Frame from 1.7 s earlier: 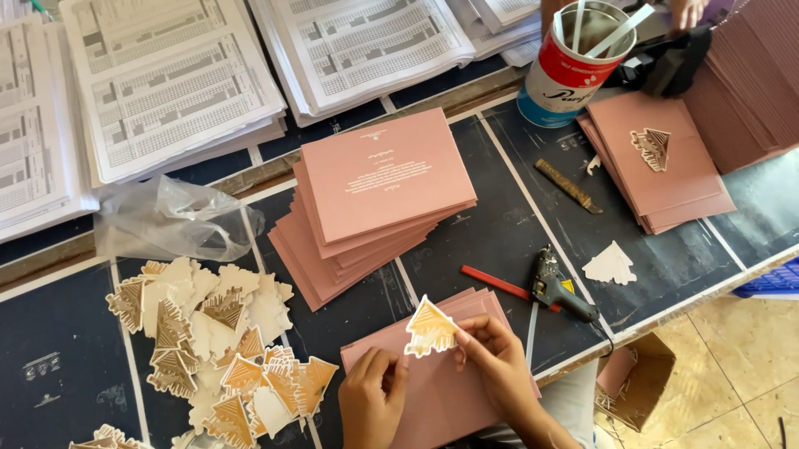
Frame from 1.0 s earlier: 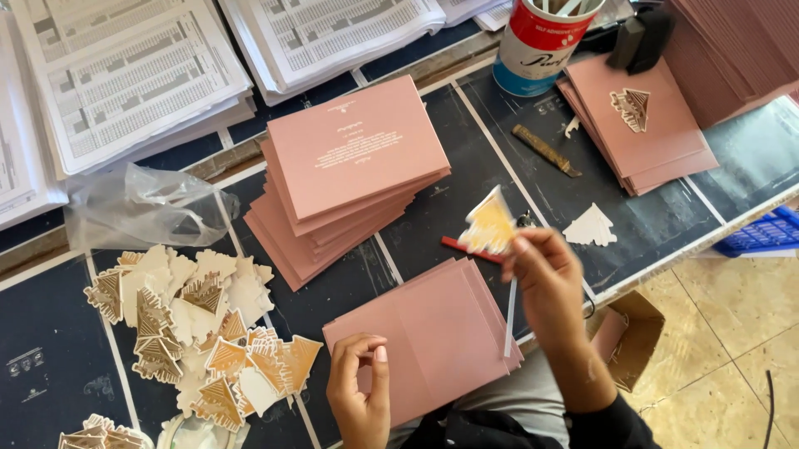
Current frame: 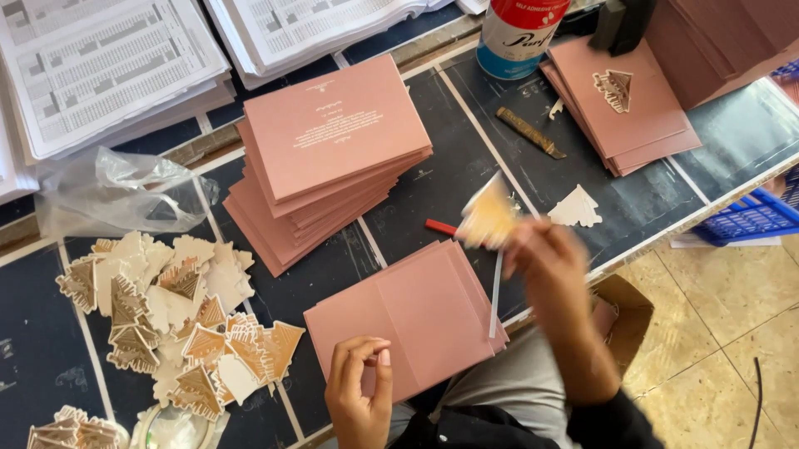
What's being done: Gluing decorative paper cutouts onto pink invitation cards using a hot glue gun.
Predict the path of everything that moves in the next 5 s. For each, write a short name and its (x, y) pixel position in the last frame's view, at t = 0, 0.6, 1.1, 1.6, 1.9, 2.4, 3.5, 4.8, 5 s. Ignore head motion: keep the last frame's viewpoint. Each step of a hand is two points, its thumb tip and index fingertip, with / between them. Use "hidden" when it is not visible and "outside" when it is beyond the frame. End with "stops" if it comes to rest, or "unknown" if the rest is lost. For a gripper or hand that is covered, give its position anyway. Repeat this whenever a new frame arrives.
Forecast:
gold and white house cutout: (488, 216) (402, 316) (401, 329) (402, 338) (400, 338) (400, 336) (398, 335) (420, 334) (408, 345)
left hand: (381, 351)/(389, 345) (358, 368)/(359, 363) (375, 355)/(373, 357) (384, 359)/(379, 373) (383, 359)/(378, 375) (383, 357)/(377, 371) (384, 355)/(377, 374) (453, 329)/(393, 262) (451, 314)/(396, 245)
right hand: (523, 227)/(519, 226) (440, 310)/(441, 304) (432, 335)/(432, 327) (431, 334)/(432, 330) (430, 334)/(430, 332) (428, 332)/(427, 327) (427, 330)/(427, 328) (481, 324)/(479, 311) (485, 325)/(484, 314)

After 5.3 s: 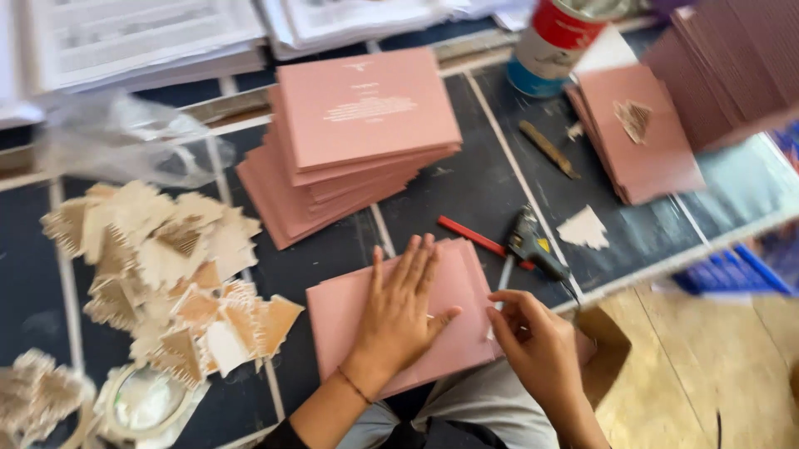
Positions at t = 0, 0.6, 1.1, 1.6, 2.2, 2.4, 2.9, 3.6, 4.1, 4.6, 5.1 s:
pink invitation card: (368, 107) (368, 107) (368, 107) (368, 107) (368, 107) (378, 104) (370, 108) (361, 114) (359, 111) (420, 304) (409, 320)
black hot glue gun: (528, 241) (528, 241) (528, 241) (528, 241) (528, 241) (528, 241) (535, 239) (535, 239) (533, 238) (553, 242) (632, 314)
left hand: (461, 308)/(436, 247) (445, 326)/(425, 265) (445, 323)/(427, 266) (446, 323)/(427, 266) (414, 246)/(396, 203) (375, 122)/(355, 71) (369, 123)/(344, 55) (363, 126)/(319, 47) (349, 111)/(326, 84) (384, 331)/(398, 326) (286, 356)/(263, 336)
right hand: (492, 315)/(492, 303) (487, 308)/(487, 298) (490, 294)/(487, 281) (488, 223)/(485, 201) (570, 266)/(576, 250) (533, 276)/(557, 241) (531, 267)/(549, 237) (530, 267)/(551, 238) (527, 268)/(550, 236) (555, 267)/(563, 245) (635, 281)/(627, 275)

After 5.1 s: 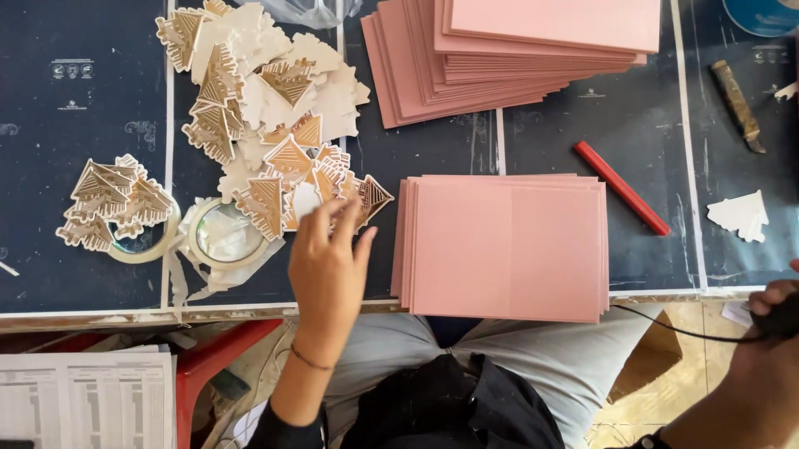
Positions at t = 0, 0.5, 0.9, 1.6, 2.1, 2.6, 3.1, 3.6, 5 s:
gold and white house cutout: (370, 200) (370, 203) (365, 194) (486, 245) (504, 262) (499, 238) (509, 247) (490, 224) (505, 220)
black hot glue gun: (779, 317) (773, 281) (749, 279) (613, 298) (611, 297) (597, 314) (618, 290) (679, 246) (688, 200)
left hand: (376, 232)/(362, 202) (367, 222)/(353, 187) (349, 207)/(355, 202) (482, 256)/(476, 240) (507, 272)/(503, 253) (493, 250)/(488, 231) (507, 257)/(499, 242) (488, 237)/(484, 221) (506, 258)/(491, 260)
right hand: outside/(798, 271) (784, 327)/(745, 281) (731, 313)/(696, 281) (582, 307)/(581, 303) (577, 302)/(586, 304) (565, 313)/(587, 320) (585, 289)/(605, 305) (636, 266)/(685, 249) (542, 276)/(555, 268)

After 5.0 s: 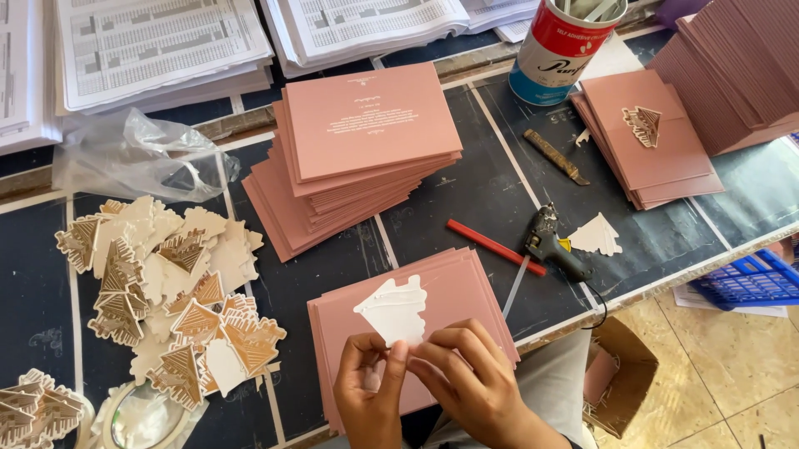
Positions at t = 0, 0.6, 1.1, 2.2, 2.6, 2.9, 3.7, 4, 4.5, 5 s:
gold and white house cutout: (395, 309) (431, 287) (421, 326) (413, 337) stops
left hand: (401, 344)/(391, 351) (370, 343)/(372, 342) (382, 341)/(379, 341) (396, 351)/(385, 366) (395, 351)/(383, 367) (395, 351)/(382, 369) (396, 357)/(383, 372) stops
right hand: (411, 359)/(418, 349) (463, 305)/(469, 300) (456, 328)/(450, 319) (437, 331)/(440, 327) stops

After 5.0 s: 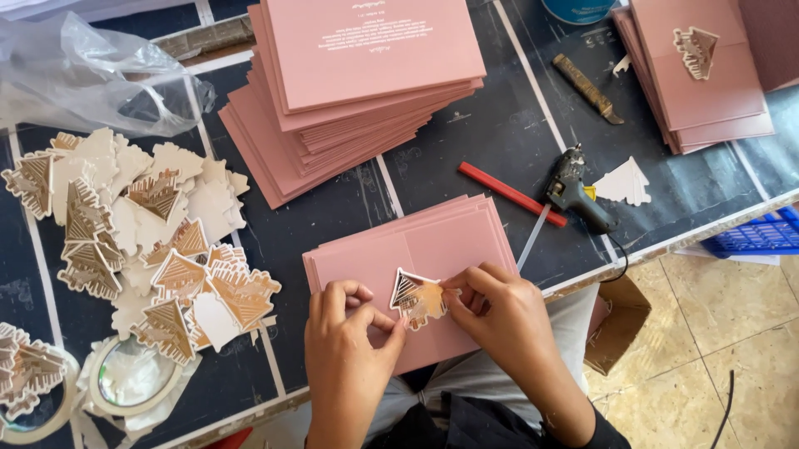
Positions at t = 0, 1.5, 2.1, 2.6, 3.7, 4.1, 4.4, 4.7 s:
pink invitation card: (375, 37) (375, 37) (375, 43) (357, 15) (426, 294) stops
black hot glue gun: (571, 188) (568, 187) (568, 185) (568, 185) (661, 254) (648, 262) (635, 270) (642, 269)
left hand: (403, 322)/(387, 341) (476, 251)/(459, 157) (360, 60)/outside outside (261, 306)/(194, 297) (271, 308)/(222, 305) (270, 314)/(209, 313) (221, 317)/(199, 334)
right hand: (449, 295)/(448, 294) (570, 230)/(588, 196) (579, 214)/(589, 188) (574, 214)/(590, 181) (666, 298)/(642, 266) (645, 307)/(618, 280) (624, 310)/(597, 283) (632, 308)/(605, 280)

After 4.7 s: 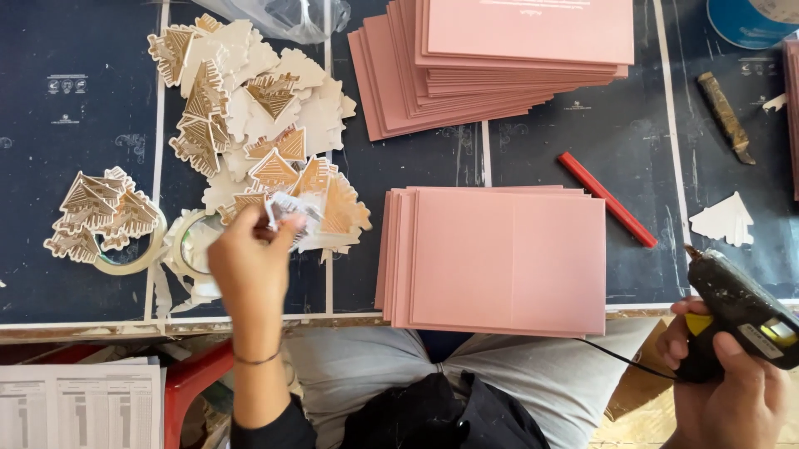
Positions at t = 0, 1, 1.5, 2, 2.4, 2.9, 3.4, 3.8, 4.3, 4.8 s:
gold and white house cutout: (290, 215) (487, 285) (490, 291) (481, 275) (480, 272) (492, 282) (481, 271) (474, 270) (460, 265) (460, 247)
black hot glue gun: (744, 309) (585, 357) (568, 343) (554, 347) (561, 349) (573, 333) (552, 338) (609, 318) (663, 252) (662, 224)
left hand: (304, 220)/(280, 229) (479, 297)/(450, 268) (485, 300)/(471, 285) (467, 285)/(453, 268) (465, 282)/(449, 265) (479, 287)/(464, 273) (464, 276)/(448, 257) (456, 270)/(441, 248) (441, 266)/(428, 238) (448, 270)/(433, 234)
right hand: (723, 342)/(694, 308) (554, 356)/(568, 343) (538, 336)/(555, 337) (529, 338)/(554, 345) (536, 342)/(559, 349) (548, 323)/(572, 336) (533, 332)/(562, 339) (587, 319)/(610, 321) (644, 273)/(670, 259) (660, 258)/(688, 222)

